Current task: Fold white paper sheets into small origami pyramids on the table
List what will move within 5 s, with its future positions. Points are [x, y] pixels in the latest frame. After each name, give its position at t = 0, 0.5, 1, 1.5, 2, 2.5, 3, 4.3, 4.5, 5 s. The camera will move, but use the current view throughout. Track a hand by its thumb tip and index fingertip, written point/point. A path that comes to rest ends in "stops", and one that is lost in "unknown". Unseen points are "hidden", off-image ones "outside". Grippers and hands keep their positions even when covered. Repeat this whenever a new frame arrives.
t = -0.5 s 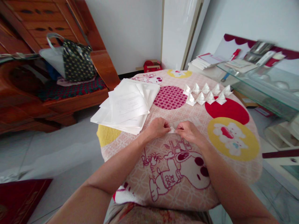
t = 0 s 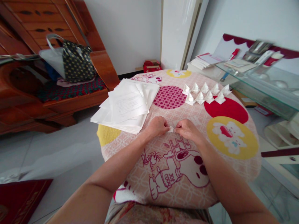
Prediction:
small folded white paper: [171, 129] [172, 130] [174, 130] [172, 124] [172, 124] [173, 124] [177, 121] stops
left hand: [167, 128]/[167, 131] [167, 129]/[168, 129] [168, 129]/[169, 129] [172, 123]/[168, 124] [172, 123]/[169, 123] [173, 123]/[170, 124] [176, 123]/[172, 126] [178, 125]/[172, 129] [180, 126]/[172, 128] [179, 123]/[174, 128]
right hand: [176, 131]/[178, 134] [176, 130]/[177, 133] [175, 131]/[177, 133] [177, 120]/[178, 128] [176, 120]/[177, 127] [174, 124]/[177, 130] [177, 122]/[178, 128] [177, 123]/[178, 128] [176, 122]/[178, 127] [178, 121]/[180, 126]

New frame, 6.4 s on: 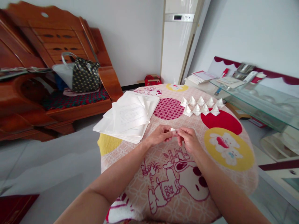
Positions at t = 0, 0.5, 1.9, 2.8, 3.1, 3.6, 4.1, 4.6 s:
small folded white paper: [173, 131] [175, 121] [173, 129] [176, 129] [177, 130] [177, 131] [173, 131] [174, 132]
left hand: [178, 132]/[172, 138] [181, 123]/[172, 128] [168, 128]/[170, 128] [173, 129]/[174, 128] [174, 130]/[175, 129] [174, 127]/[173, 129] [169, 127]/[172, 127] [171, 127]/[172, 130]
right hand: [176, 130]/[178, 138] [179, 120]/[179, 127] [175, 132]/[176, 125] [178, 130]/[177, 132] [179, 130]/[179, 132] [180, 130]/[181, 131] [176, 130]/[175, 133] [176, 130]/[175, 134]

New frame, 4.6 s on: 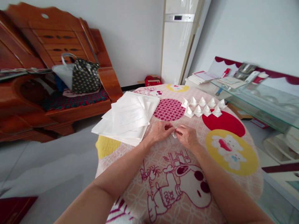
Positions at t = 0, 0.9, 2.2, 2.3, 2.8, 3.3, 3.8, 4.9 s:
small folded white paper: [174, 134] [175, 128] [172, 126] [172, 126] [172, 129] [174, 130] stops
left hand: [172, 128]/[172, 131] [169, 129]/[173, 127] [166, 128]/[168, 122] [166, 127]/[168, 122] [167, 130]/[170, 126] [170, 132]/[171, 132] stops

